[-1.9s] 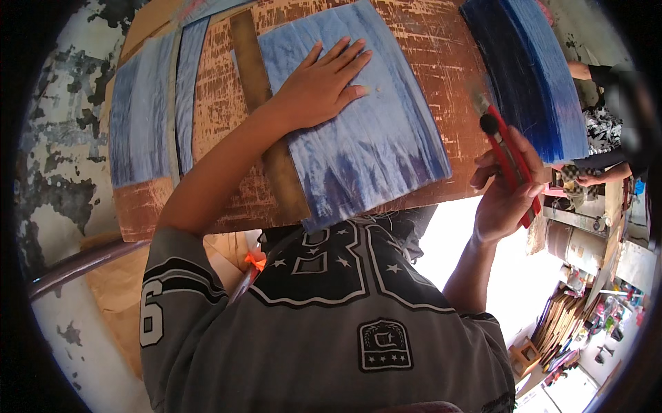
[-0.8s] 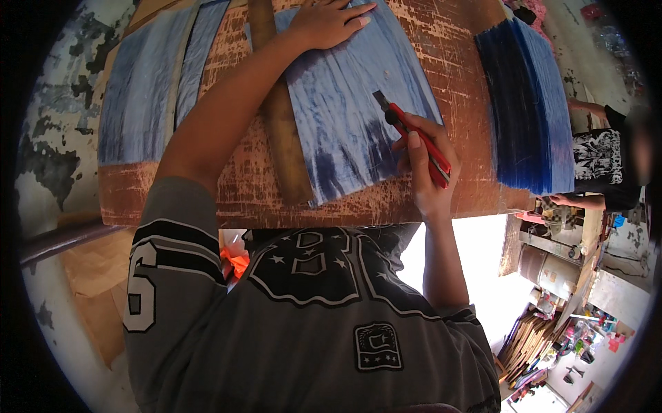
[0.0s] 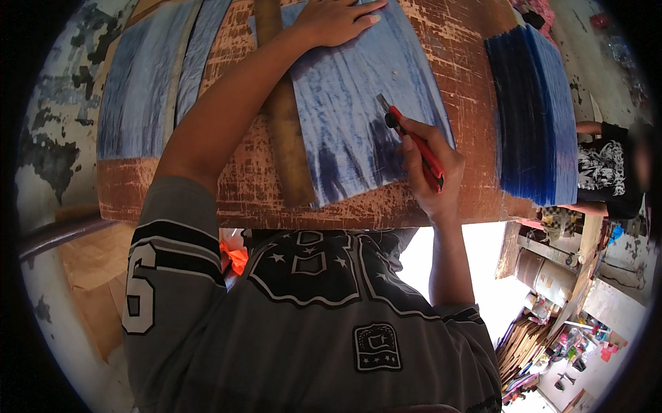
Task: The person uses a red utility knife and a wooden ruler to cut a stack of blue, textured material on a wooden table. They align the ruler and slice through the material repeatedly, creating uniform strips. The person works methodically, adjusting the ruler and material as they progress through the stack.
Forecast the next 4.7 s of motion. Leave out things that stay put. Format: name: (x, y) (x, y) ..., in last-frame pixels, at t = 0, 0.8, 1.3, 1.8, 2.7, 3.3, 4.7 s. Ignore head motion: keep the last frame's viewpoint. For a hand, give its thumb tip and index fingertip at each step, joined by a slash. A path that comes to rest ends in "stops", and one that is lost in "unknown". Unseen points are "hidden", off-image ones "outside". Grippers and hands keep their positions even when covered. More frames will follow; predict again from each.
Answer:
red utility knife: (414, 141) (414, 158) (418, 175) (422, 194) (423, 220) (416, 225) (413, 159)
right hand: (408, 140)/(405, 123) (412, 162)/(409, 143) (417, 179)/(414, 159) (421, 202)/(419, 183) (423, 226)/(422, 215) (415, 235)/(414, 222) (411, 163)/(410, 145)

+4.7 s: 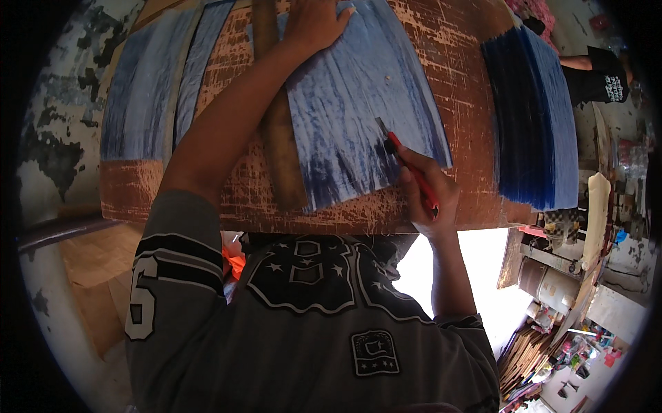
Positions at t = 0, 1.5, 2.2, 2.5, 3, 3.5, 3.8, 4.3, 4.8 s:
red utility knife: (408, 164) (413, 232) (419, 228) (417, 225) (414, 163) (401, 156) (401, 157) (399, 159) (402, 165)
right hand: (405, 168)/(404, 150) (414, 242)/(413, 227) (420, 264)/(421, 228) (417, 245)/(420, 210) (415, 176)/(416, 137) (407, 170)/(398, 132) (410, 169)/(400, 136) (409, 172)/(400, 138) (415, 188)/(402, 143)

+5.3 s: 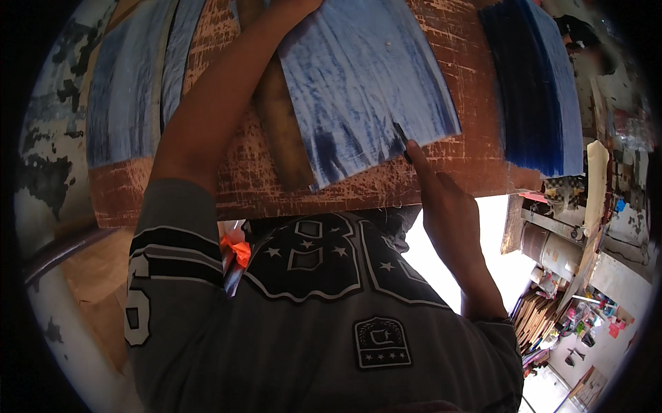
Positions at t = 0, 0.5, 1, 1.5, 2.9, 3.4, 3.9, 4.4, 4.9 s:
red utility knife: (414, 166) (420, 194) (450, 163) (405, 125) (412, 179) (413, 199) (439, 189) (427, 146) (401, 128)
right hand: (431, 189)/(412, 144) (432, 220)/(419, 178) (451, 184)/(456, 143) (414, 141)/(404, 100) (431, 208)/(415, 158) (430, 229)/(415, 182) (444, 214)/(446, 175) (435, 168)/(432, 129) (414, 151)/(401, 103)

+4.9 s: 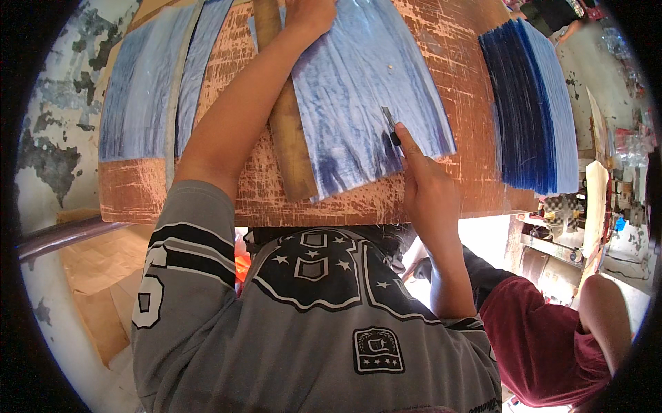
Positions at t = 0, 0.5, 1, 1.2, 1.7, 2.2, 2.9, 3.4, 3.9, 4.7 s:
red utility knife: (400, 149) (400, 151) (410, 190) (413, 204) (427, 227) (403, 146) (404, 175) (413, 217) (422, 192) (399, 149)
right hand: (412, 172)/(401, 125) (418, 178)/(400, 128) (428, 216)/(413, 171) (429, 230)/(417, 184) (433, 247)/(433, 209) (411, 165)/(404, 127) (416, 200)/(406, 158) (422, 244)/(415, 202) (429, 213)/(427, 174) (416, 177)/(400, 128)

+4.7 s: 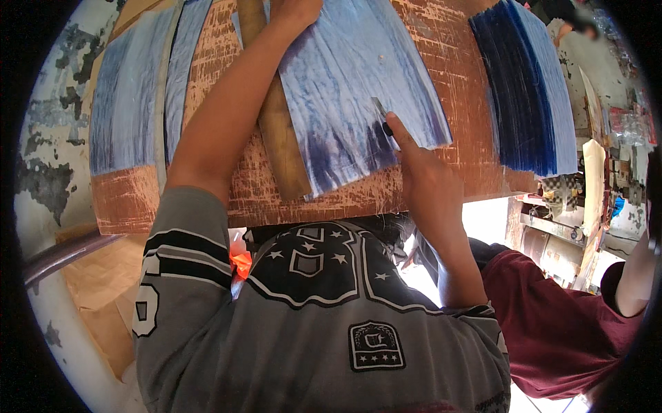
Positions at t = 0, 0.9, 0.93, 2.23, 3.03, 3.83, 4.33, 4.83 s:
red utility knife: (395, 138) (409, 192) (410, 192) (396, 138) (409, 180) (415, 202) (422, 166) (396, 140)
right hand: (414, 165)/(395, 117) (425, 216)/(411, 172) (427, 220)/(412, 174) (406, 158)/(397, 115) (430, 203)/(410, 157) (426, 223)/(420, 182) (430, 184)/(423, 145) (404, 161)/(396, 117)

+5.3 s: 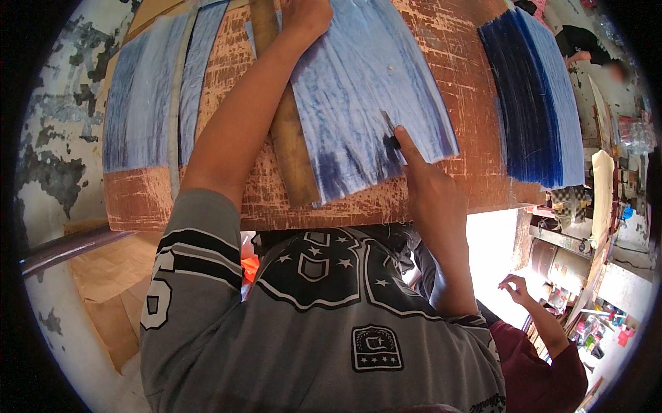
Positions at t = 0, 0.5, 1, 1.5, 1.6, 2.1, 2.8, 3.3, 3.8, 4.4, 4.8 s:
red utility knife: (401, 151) (409, 178) (412, 185) (417, 202) (418, 208) (416, 213) (475, 146) (468, 142) stops
left hand: outside outside outside outside outside outside outside (318, 0)/outside (318, 2)/outside outside outside
right hand: (420, 179)/(403, 130) (424, 201)/(413, 160) (426, 207)/(416, 167) (428, 222)/(422, 184) (428, 226)/(423, 189) (429, 234)/(423, 196) (467, 154)/(481, 137) (462, 152)/(473, 139) stops

